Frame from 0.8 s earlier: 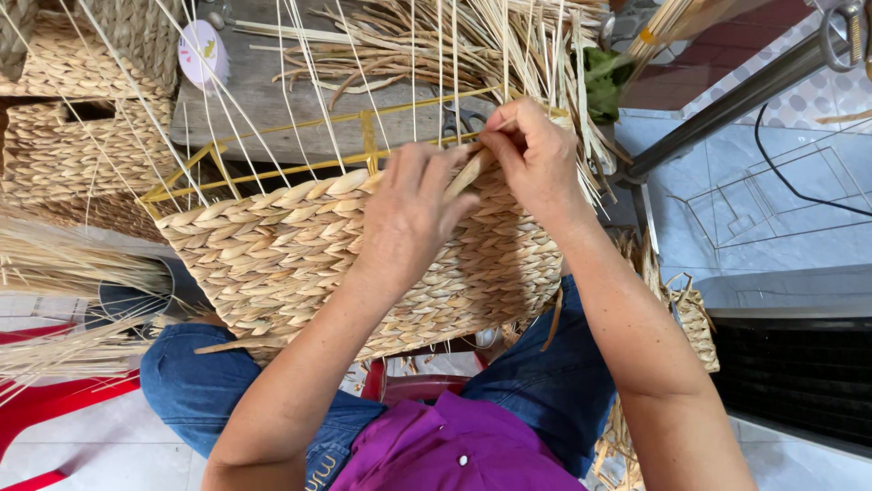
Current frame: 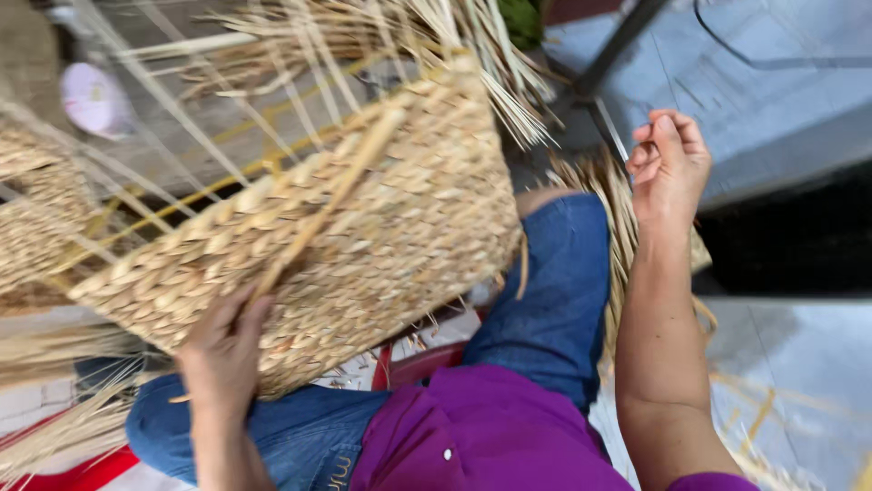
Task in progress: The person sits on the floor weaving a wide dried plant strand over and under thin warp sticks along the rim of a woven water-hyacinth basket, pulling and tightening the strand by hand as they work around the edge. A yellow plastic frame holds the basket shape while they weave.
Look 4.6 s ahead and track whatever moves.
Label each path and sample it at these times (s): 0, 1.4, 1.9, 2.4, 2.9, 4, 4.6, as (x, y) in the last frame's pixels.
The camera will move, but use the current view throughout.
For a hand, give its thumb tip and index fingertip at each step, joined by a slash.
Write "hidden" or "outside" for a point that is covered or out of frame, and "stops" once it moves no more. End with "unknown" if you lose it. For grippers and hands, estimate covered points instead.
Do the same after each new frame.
woven water-hyacinth basket on yellow frame: (327, 232) (318, 246) (318, 246) (318, 246) (318, 260) stops
shorter wide dried hyacinth strand: (320, 218) (319, 237) (319, 237) (319, 237) (275, 219) (275, 248) (203, 237)
long wide dried hyacinth strand: hidden (572, 224) (358, 304) (282, 290) (208, 275) (213, 307) (202, 318)
left hand: (263, 299)/(254, 280) (438, 261)/(440, 229) (59, 249)/(126, 207) unknown
right hand: (664, 115)/(660, 116) (616, 294)/(624, 289) (512, 286)/(510, 276) (440, 115)/(431, 94) (421, 95)/(426, 88) (384, 71)/(384, 64) (380, 108)/(372, 94)

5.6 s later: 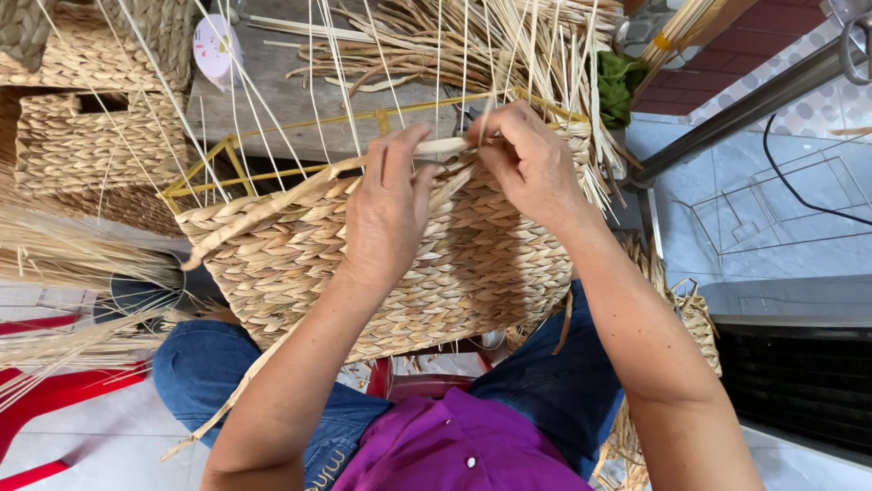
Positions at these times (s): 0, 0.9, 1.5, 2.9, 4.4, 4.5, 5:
shorter wide dried hyacinth strand: (313, 184) (315, 207) (313, 201) (412, 223) (342, 210) (336, 185) (349, 63)
long wide dried hyacinth strand: (279, 344) (260, 301) (235, 135) (247, 201) (259, 223) (245, 229) (233, 249)
left hand: (432, 168)/(422, 131) (451, 176)/(454, 156) (476, 203)/(456, 206) (397, 186)/(386, 179) (429, 155)/(431, 146) (434, 143)/(447, 135) (330, 118)/(373, 67)
right hand: (484, 143)/(482, 134) (500, 130)/(498, 114) (473, 140)/(476, 129) (464, 143)/(471, 135) (462, 142)/(461, 126) (465, 140)/(463, 123) (449, 134)/(447, 125)

